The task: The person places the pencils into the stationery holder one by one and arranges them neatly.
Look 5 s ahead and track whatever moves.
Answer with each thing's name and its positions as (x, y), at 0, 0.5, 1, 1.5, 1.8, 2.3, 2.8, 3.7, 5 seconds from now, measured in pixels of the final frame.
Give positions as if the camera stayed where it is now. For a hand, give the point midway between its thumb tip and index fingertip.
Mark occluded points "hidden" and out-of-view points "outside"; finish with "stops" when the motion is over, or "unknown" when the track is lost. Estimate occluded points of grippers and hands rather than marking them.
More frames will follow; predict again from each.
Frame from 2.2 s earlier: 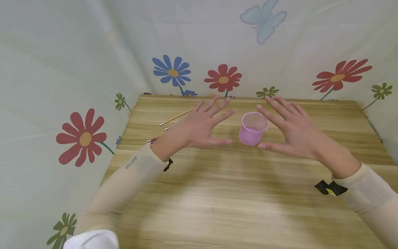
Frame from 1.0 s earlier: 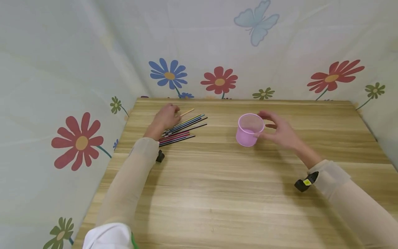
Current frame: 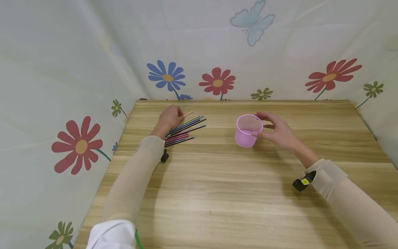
yellow pencil: (182, 116) (178, 119) (179, 115) (189, 104) (202, 105) (224, 108) (238, 104) (243, 119) (249, 119)
left hand: (180, 117) (185, 115) (184, 110) (191, 100) (201, 95) (220, 94) (233, 91) (239, 105) (221, 105)

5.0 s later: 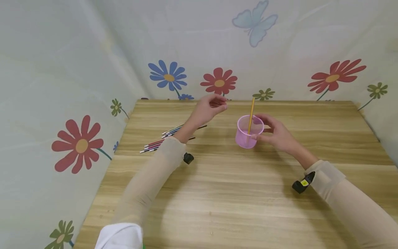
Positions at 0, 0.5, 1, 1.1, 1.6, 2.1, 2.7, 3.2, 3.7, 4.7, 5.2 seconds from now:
dark gold pencil: (184, 125) (184, 125) (184, 125) (184, 125) (184, 125) (186, 124) (182, 119) (198, 112) (221, 106) (244, 111) (242, 114)
left hand: (223, 105) (197, 110) (189, 116) (189, 117) (189, 118) (190, 119) (188, 111) (200, 101) (220, 95) (239, 99) (238, 102)

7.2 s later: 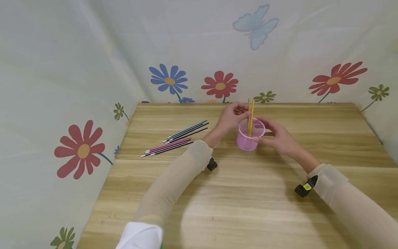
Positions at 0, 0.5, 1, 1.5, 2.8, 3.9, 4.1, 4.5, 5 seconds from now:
teal pencil: (187, 129) (187, 129) (187, 129) (187, 129) (189, 131) (190, 130) (190, 130) (189, 120) (213, 113)
left hand: (244, 112) (233, 109) (199, 112) (193, 122) (194, 125) (194, 125) (194, 125) (195, 116) (216, 109)

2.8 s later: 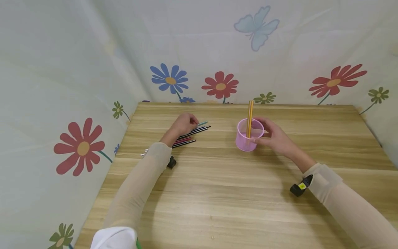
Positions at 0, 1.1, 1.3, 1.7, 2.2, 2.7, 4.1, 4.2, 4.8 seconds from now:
teal pencil: (189, 130) (190, 129) (190, 130) (189, 119) (212, 113) (228, 106) (245, 121) stops
left hand: (194, 125) (194, 125) (194, 125) (196, 116) (216, 109) (226, 98) (239, 111) stops

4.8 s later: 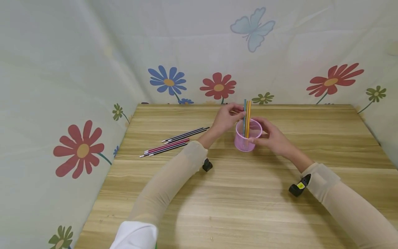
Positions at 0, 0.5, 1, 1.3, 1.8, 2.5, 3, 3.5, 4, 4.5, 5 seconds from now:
dark blue striped pencil: (183, 134) (183, 134) (183, 134) (183, 134) (183, 134) (186, 134) (182, 132) (181, 122) (207, 118) (229, 110) (240, 108)
left hand: (240, 112) (229, 112) (201, 119) (195, 125) (193, 127) (194, 128) (189, 123) (189, 110) (211, 105) (228, 97) (234, 93)

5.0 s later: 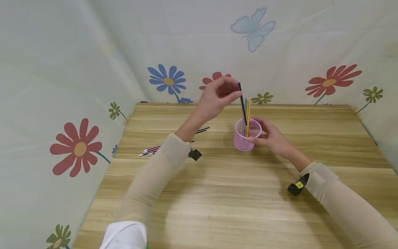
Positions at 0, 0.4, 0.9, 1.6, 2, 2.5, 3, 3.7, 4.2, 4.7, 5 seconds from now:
dark blue striped pencil: (243, 106) (246, 115) (244, 120) stops
left hand: (235, 92) (241, 100) (240, 107) (241, 107) (238, 111) (217, 111) (199, 121) (198, 127) (199, 129) stops

